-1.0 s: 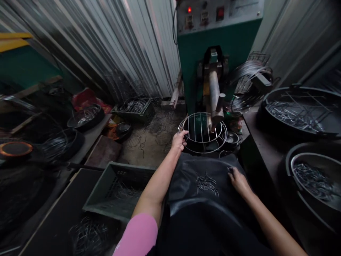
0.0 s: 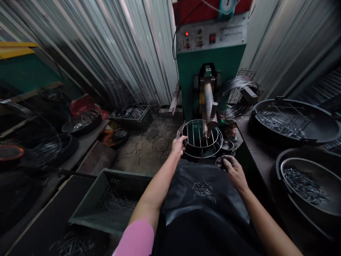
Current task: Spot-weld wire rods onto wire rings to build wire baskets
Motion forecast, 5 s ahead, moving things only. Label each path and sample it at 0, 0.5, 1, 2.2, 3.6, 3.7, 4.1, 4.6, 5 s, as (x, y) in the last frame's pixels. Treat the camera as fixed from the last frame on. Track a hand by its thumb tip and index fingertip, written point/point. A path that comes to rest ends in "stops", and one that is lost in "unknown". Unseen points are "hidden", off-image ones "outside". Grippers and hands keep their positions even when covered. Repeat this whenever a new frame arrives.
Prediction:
round wire basket: (200, 139) (197, 132) (198, 133) (199, 133) (196, 136) (197, 133) (199, 133) stops
left hand: (186, 137)/(182, 139) (185, 132)/(180, 133) (186, 133)/(181, 135) (187, 130)/(182, 135) (183, 135)/(179, 136) (184, 134)/(180, 134) (187, 133)/(182, 133) stops
right hand: (222, 160)/(220, 160) (207, 145)/(207, 146) (207, 147)/(207, 147) (208, 140)/(207, 142) (201, 148)/(200, 149) (204, 147)/(202, 147) (209, 148)/(208, 147) (215, 143)/(212, 142) (207, 146)/(206, 147)

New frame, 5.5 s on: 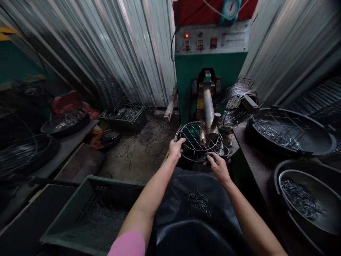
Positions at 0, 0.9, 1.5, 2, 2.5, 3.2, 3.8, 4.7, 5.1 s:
right hand: (207, 155)/(204, 155) (225, 178)/(222, 174) (220, 195)/(219, 196) (210, 160)/(207, 157) (208, 157)/(205, 157) (206, 154)/(204, 154) (207, 151)/(205, 152) (214, 201)/(214, 198) (202, 205)/(202, 206)

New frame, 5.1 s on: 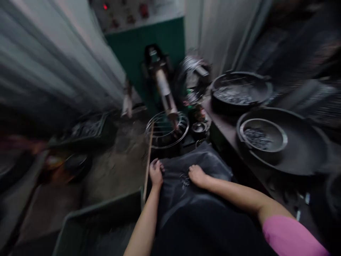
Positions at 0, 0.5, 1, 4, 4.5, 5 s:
right hand: (191, 176)/(191, 178) (188, 178)/(191, 182) (201, 173)/(199, 173) (201, 147)/(200, 144) (176, 138)/(176, 139) (177, 137)/(177, 138)

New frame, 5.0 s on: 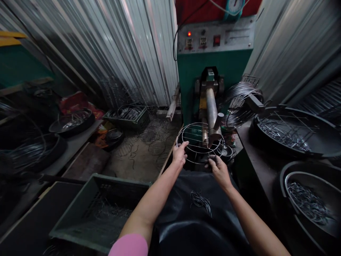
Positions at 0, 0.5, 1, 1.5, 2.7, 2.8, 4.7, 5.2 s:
left hand: (189, 140)/(182, 144) (189, 139)/(182, 143) (189, 139)/(185, 144) (185, 137)/(183, 144) (186, 137)/(181, 140) (186, 137)/(182, 141) (186, 134)/(180, 137) (188, 138)/(182, 142)
right hand: (209, 158)/(207, 158) (209, 156)/(208, 156) (216, 155)/(215, 154) (229, 189)/(228, 184) (218, 153)/(216, 153) (216, 155)/(214, 154) (224, 178)/(224, 177) (209, 159)/(207, 158)

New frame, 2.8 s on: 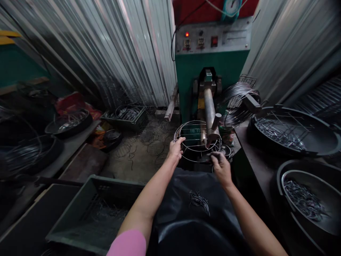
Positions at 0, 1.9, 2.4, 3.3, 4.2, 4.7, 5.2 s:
right hand: (214, 156)/(212, 155) (222, 178)/(222, 177) (207, 160)/(206, 159) (211, 155)/(209, 153) (213, 155)/(210, 151) (209, 157)/(205, 156) (207, 153)/(204, 153)

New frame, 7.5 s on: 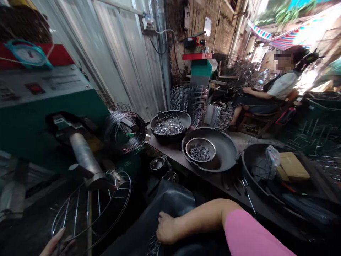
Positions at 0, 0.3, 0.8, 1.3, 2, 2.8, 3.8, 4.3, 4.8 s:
right hand: (161, 237)/(167, 237) (164, 221)/(164, 221) (158, 218)/(158, 218) (158, 221)/(157, 224) (165, 207)/(165, 210) (171, 229)/(170, 233) (170, 205)/(168, 203) (170, 199)/(167, 199) (169, 197)/(167, 199)

